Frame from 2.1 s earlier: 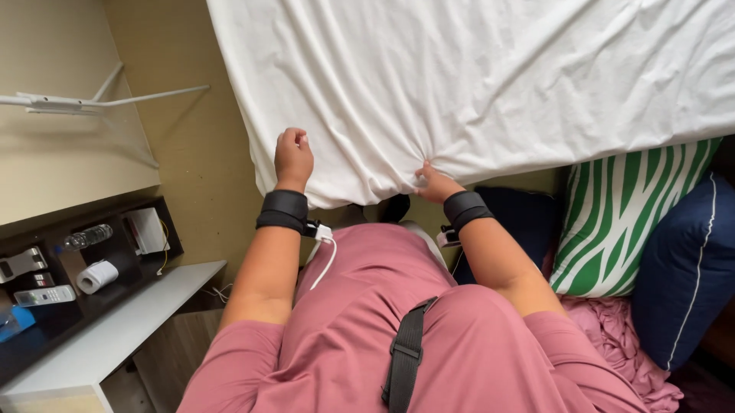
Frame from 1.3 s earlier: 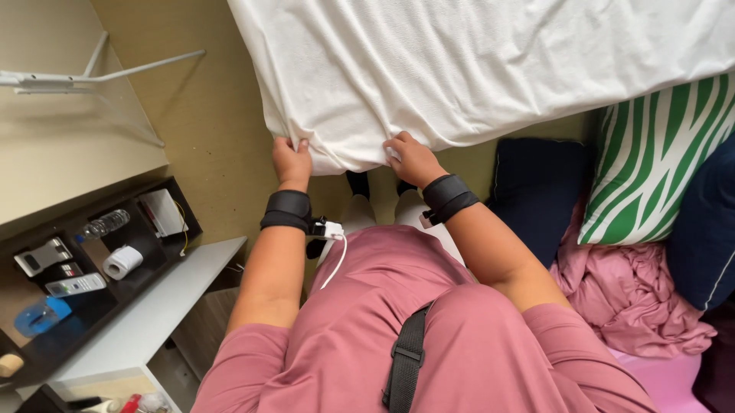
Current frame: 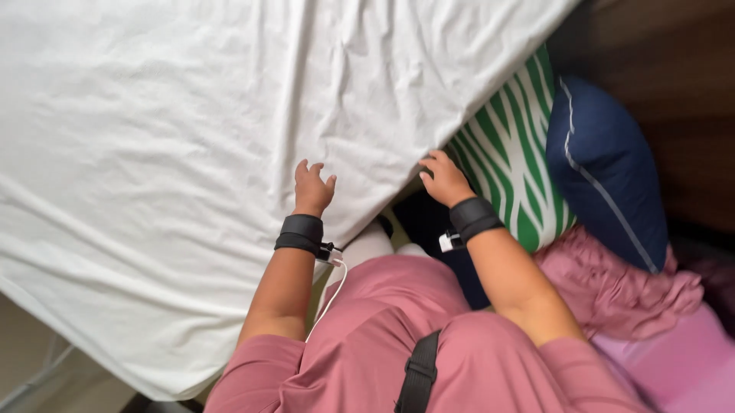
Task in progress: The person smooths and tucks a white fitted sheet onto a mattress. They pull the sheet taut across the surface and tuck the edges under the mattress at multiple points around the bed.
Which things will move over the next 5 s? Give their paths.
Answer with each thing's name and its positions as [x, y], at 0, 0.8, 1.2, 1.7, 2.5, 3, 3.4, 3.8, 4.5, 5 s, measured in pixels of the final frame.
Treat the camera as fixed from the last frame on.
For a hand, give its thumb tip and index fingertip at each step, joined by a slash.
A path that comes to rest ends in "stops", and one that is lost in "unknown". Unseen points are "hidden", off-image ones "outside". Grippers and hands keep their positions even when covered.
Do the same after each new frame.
white fitted sheet: [230, 138] [294, 86] [290, 74] [296, 63] [202, 59] stops
left hand: [334, 174]/[320, 162] [365, 136]/[345, 125] [367, 133]/[349, 122] [369, 138]/[350, 128] [317, 121]/[300, 113] [305, 157]/[282, 143] [321, 158]/[299, 134] [332, 170]/[309, 138] [360, 143]/[347, 118] [385, 107]/[371, 90]
right hand: [421, 174]/[420, 162] [408, 114]/[404, 92] [412, 86]/[410, 77] [452, 60]/[464, 20] [489, 57]/[493, 42] [531, 30]/[529, 4] [501, 66]/[494, 43] [508, 87]/[500, 65] [511, 78]/[507, 62] [500, 36]/[506, 21]

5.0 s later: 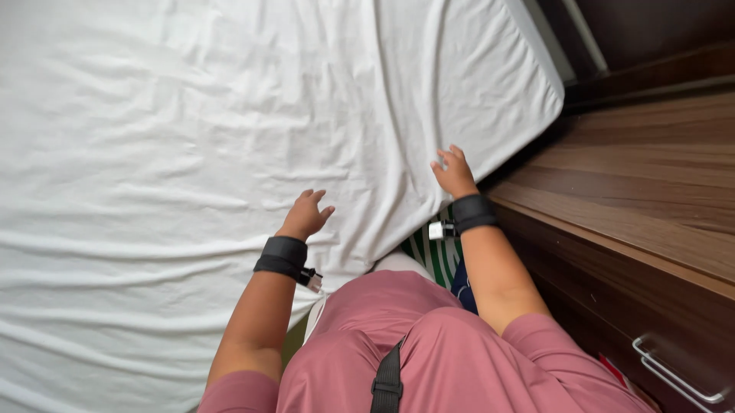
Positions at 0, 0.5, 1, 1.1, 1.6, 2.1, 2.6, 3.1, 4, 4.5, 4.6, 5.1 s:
white fitted sheet: [235, 143] [281, 127] [287, 117] [289, 110] [296, 103] [304, 107] [309, 103] [294, 113] [263, 180] stops
left hand: [332, 208]/[323, 191] [381, 164]/[372, 147] [380, 162]/[376, 139] [381, 170]/[377, 144] [387, 167]/[382, 140] [389, 167]/[382, 143] [392, 165]/[381, 142] [384, 175]/[377, 155] [342, 229]/[332, 217] [279, 273]/[265, 260] [268, 282]/[253, 269] [211, 334]/[199, 320]
right hand: [431, 163]/[438, 151] [428, 144]/[436, 134] [437, 133]/[447, 123] [438, 125]/[453, 106] [440, 114]/[457, 103] [462, 94]/[481, 92] [482, 103]/[508, 90] [428, 139]/[453, 119] [381, 206]/[380, 187] [313, 273]/[309, 256] [300, 279]/[295, 262] [251, 319]/[251, 302]

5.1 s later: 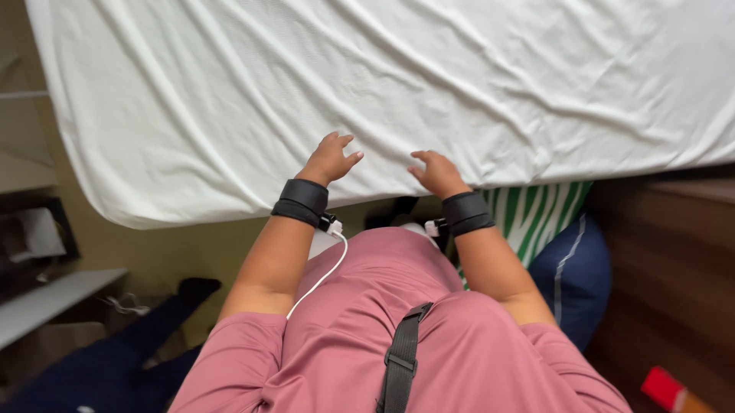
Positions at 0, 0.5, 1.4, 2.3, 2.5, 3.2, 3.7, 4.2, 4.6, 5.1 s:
white fitted sheet: [367, 86] [367, 86] [245, 55] [250, 57] [249, 58] [234, 100] [221, 133] [220, 158] [232, 169] [227, 166]
left hand: [361, 158]/[350, 140] [266, 169]/[259, 151] [107, 115]/[99, 102] [125, 122]/[114, 133] [124, 121]/[120, 131] [142, 138]/[134, 134] [134, 173]/[136, 170] [194, 239]/[198, 205] [194, 259]/[200, 225] [223, 243]/[198, 222]
right hand: [407, 170]/[411, 156] [353, 193]/[362, 183] [254, 178]/[268, 186] [262, 167]/[258, 178] [261, 167]/[259, 180] [255, 174]/[259, 180] [218, 205]/[225, 201] [221, 240]/[223, 225] [233, 247]/[235, 226] [239, 245]/[237, 236]

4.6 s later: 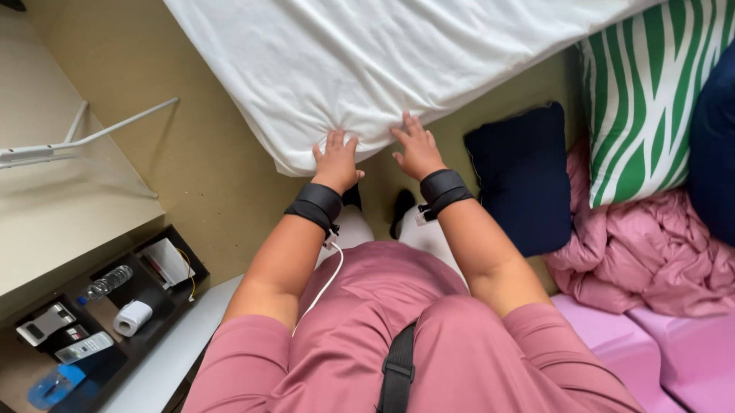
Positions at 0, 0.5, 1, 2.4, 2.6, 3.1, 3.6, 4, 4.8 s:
white fitted sheet: [373, 57] [384, 76] [380, 134] [410, 43] [369, 20] [319, 41] [299, 16] outside [336, 7]
left hand: [361, 174]/[355, 137] [386, 148]/[358, 129] [420, 124]/[432, 111] [337, 165]/[330, 147] [326, 170]/[317, 148] [312, 113]/[306, 88] [311, 113]/[286, 57] [333, 103]/[329, 94] [322, 145]/[324, 126]
right hand: [395, 151]/[392, 126] [401, 146]/[396, 137] [451, 131]/[442, 129] [422, 157]/[418, 147] [410, 150]/[408, 139] [401, 142]/[401, 133] [396, 139]/[398, 130] [392, 138]/[392, 130] [373, 136]/[372, 130]

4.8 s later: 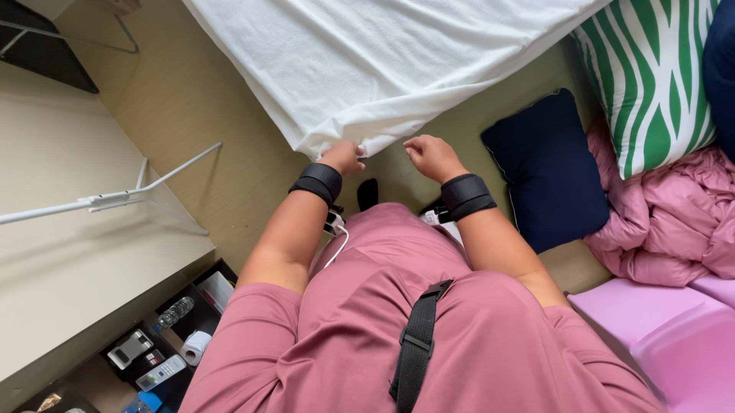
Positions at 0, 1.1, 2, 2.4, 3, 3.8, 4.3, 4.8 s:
white fitted sheet: [379, 52] outside outside outside outside outside outside outside
left hand: [361, 169]/[360, 153] [379, 150]/[369, 145] outside outside outside outside [426, 29]/[389, 19] [430, 51]/[389, 30]
right hand: [407, 149]/[406, 146] [472, 98]/[469, 92] outside outside outside outside outside [506, 40]/outside

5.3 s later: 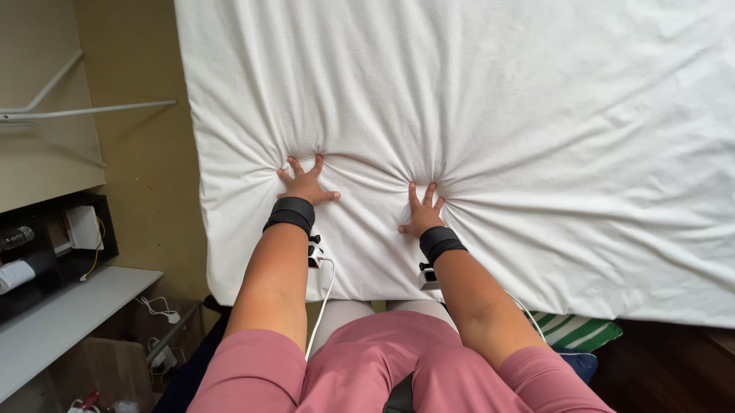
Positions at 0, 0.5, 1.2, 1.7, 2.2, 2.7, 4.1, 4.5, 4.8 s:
white fitted sheet: [459, 132] [434, 124] [318, 147] [125, 170] [130, 167] [146, 175] [202, 242] [190, 224] [184, 220]
left hand: [340, 196]/[320, 156] [338, 191]/[321, 150] [272, 166]/[257, 144] [193, 177]/[189, 173] [195, 185]/[196, 175] [197, 185]/[194, 182] [223, 194]/[214, 206] [218, 194]/[223, 199] [216, 195]/[220, 203]
right hand: [397, 232]/[409, 181] [392, 225]/[407, 179] [370, 205]/[398, 179] [213, 206]/[206, 168] [211, 203]/[209, 176] [214, 205]/[209, 172] [241, 235]/[232, 212] [228, 234]/[230, 208] [216, 253]/[226, 208]

